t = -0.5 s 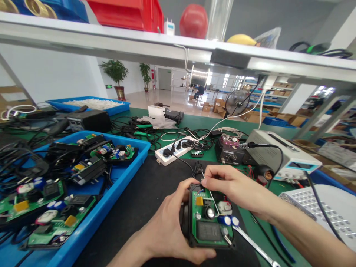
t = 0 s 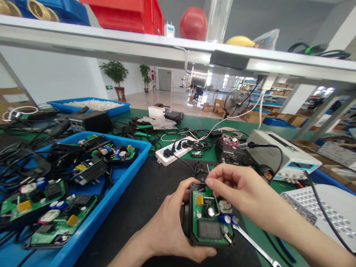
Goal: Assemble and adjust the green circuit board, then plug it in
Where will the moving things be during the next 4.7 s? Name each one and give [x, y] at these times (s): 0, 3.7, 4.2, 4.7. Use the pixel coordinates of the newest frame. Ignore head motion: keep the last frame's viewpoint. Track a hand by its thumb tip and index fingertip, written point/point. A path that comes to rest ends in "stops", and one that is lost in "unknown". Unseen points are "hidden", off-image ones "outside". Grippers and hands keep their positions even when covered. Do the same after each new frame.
silver hex key: [213, 190] hidden [241, 206] [221, 201]

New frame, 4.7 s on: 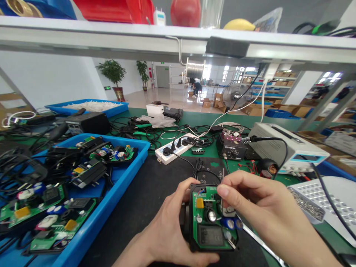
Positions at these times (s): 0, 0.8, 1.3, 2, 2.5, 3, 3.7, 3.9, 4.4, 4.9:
green circuit board in black housing: [213, 218] [214, 220] [214, 221] [214, 221] [214, 221] [212, 215] [212, 214] [211, 212] [209, 195] [195, 179]
silver hex key: [221, 202] [218, 195] [218, 197] [219, 198] [218, 198] [230, 192] [238, 187] hidden hidden hidden
left hand: [216, 263]/[200, 183] [216, 265]/[199, 184] outside/[198, 185] outside/[198, 185] outside/[198, 185] [217, 263]/[202, 184] [214, 254]/[199, 182] [211, 248]/[195, 181] [217, 218]/[192, 174] [208, 194]/[181, 171]
right hand: [216, 187]/[220, 202] [211, 182]/[218, 199] [209, 183]/[217, 199] [209, 183]/[217, 200] [211, 187]/[208, 191] unknown

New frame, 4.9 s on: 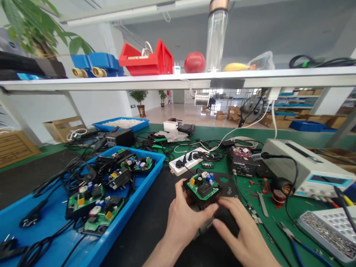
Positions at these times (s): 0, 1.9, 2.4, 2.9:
green circuit board in black housing: [201, 189] hidden hidden [215, 194]
black power plug with cord: [180, 164] [175, 163] [174, 158] [184, 141]
right hand: [217, 217]/[218, 202] [175, 166]/[180, 162] [173, 161]/[177, 159] [190, 143]/[196, 143]

